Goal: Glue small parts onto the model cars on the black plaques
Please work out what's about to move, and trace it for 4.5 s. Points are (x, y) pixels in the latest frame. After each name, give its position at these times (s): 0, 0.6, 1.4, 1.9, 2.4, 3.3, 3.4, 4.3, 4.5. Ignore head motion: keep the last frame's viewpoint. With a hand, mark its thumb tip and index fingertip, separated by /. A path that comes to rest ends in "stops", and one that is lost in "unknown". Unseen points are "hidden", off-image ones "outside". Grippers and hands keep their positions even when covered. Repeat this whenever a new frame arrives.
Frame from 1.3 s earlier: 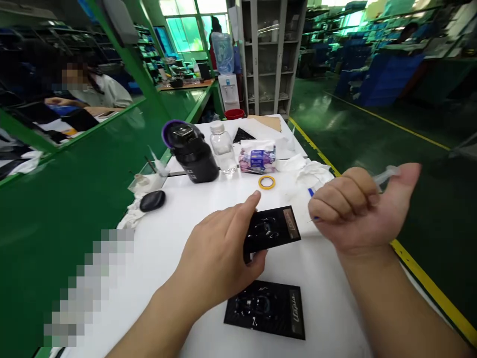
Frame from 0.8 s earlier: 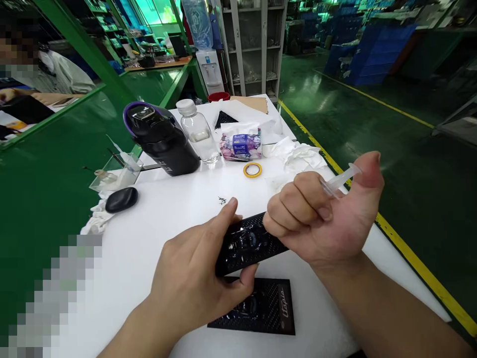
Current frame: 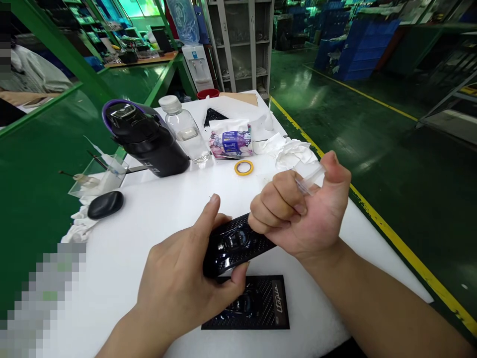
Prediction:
model car on black plaque: (238, 244) (238, 244) (238, 243) (193, 209) (169, 208) (161, 211) stops
glue syringe with blue tip: (302, 187) (303, 186) (300, 185) (316, 152) (282, 166) stops
tiny model car part: hidden hidden hidden hidden hidden (211, 201) (210, 200) (204, 235) (204, 236)
left hand: (229, 255)/(217, 193) (231, 256)/(213, 192) (229, 256)/(216, 193) (190, 220)/(175, 178) (166, 216)/(159, 192) (208, 203)/(211, 205) (203, 202)/(206, 205) (194, 237)/(198, 234) (199, 238)/(201, 234)
right hand: (359, 141)/(306, 208) (356, 139)/(306, 206) (351, 140)/(306, 211) (332, 122)/(307, 160) (272, 155)/(287, 148) (235, 212)/(228, 211) (233, 213)/(228, 214) (212, 243)/(207, 244) (212, 242)/(208, 245)

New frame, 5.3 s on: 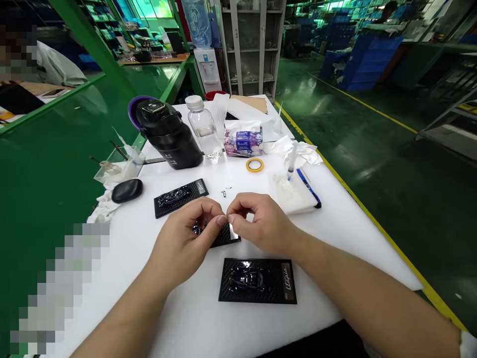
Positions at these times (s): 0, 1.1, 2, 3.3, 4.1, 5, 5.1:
model car on black plaque: (212, 232) (212, 232) (201, 238) stops
left hand: (223, 215)/(220, 223) (223, 215)/(222, 219) (179, 228)/(183, 229) (192, 233)/(189, 220) stops
right hand: (229, 223)/(231, 226) (230, 215)/(232, 222) (228, 246)/(211, 225) (212, 256)/(199, 239) (207, 260)/(200, 237) (203, 258)/(201, 241) (203, 260)/(200, 239)

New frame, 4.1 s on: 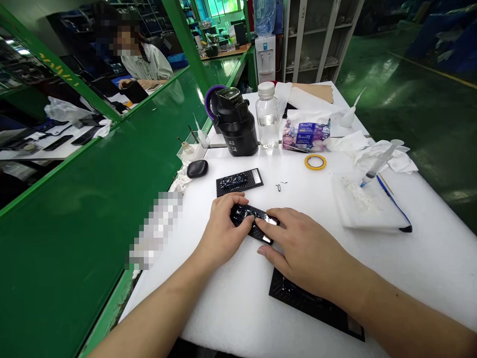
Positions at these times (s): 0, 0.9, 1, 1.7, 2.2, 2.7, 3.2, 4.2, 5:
left hand: (249, 216)/(247, 204) (248, 215)/(246, 203) (248, 214)/(245, 201) (249, 214)/(243, 197) (247, 218)/(245, 203) (240, 228)/(246, 218) (244, 232)/(258, 223) (249, 215)/(246, 206) (249, 214)/(243, 203)

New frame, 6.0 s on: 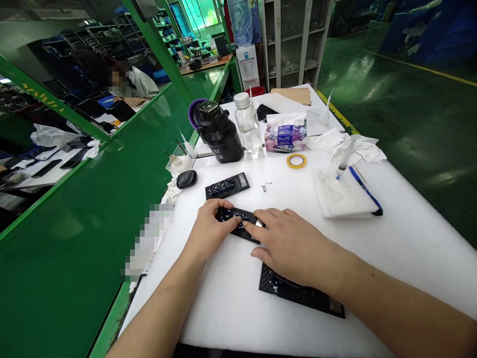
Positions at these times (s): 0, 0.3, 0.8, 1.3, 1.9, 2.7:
right hand: (252, 250)/(244, 226) (252, 250)/(245, 226) (254, 244)/(245, 226) (258, 239)/(246, 228) (255, 243)/(245, 226) (249, 250)/(244, 227)

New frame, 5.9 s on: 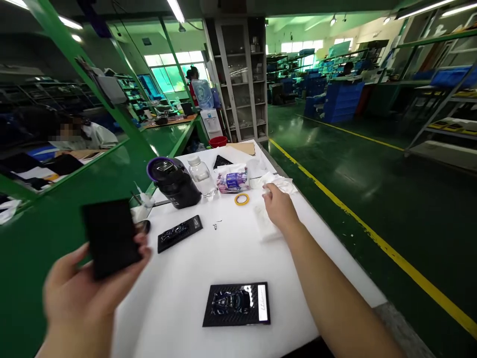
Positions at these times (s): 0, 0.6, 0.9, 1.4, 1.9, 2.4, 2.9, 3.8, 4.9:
model car on black plaque: hidden (235, 247) (237, 249) (236, 249) (237, 249) (238, 250) (215, 234) (228, 263) (228, 263)
glue syringe with blue tip: (267, 193) (279, 208) (274, 210) (269, 211) (269, 211) (263, 213) (274, 193) (271, 207) (271, 201)
right hand: (266, 194)/(264, 188) (292, 182)/(273, 221) (278, 185)/(270, 225) (274, 187)/(268, 225) (272, 187)/(268, 224) (265, 191)/(259, 229) (272, 183)/(266, 193) (262, 202)/(260, 207) (264, 191)/(263, 198)

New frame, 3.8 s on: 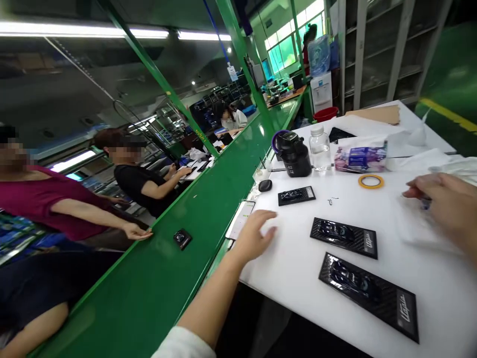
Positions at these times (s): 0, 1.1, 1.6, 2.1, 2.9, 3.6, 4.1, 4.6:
model car on black plaque: (183, 239) (193, 236) (428, 179) (418, 189) (411, 193) (403, 192) (410, 191) (368, 198)
glue syringe with blue tip: (432, 197) (438, 187) outside outside outside outside outside outside
left hand: (272, 231)/(275, 217) (196, 232)/(184, 229) (365, 217)/(377, 164) (385, 237)/(382, 178) (388, 241)/(376, 176) (388, 239)/(386, 180) (385, 236)/(389, 180) (354, 224)/(352, 182)
right hand: (417, 186)/(410, 191) (432, 169)/(421, 180) outside outside outside outside outside outside

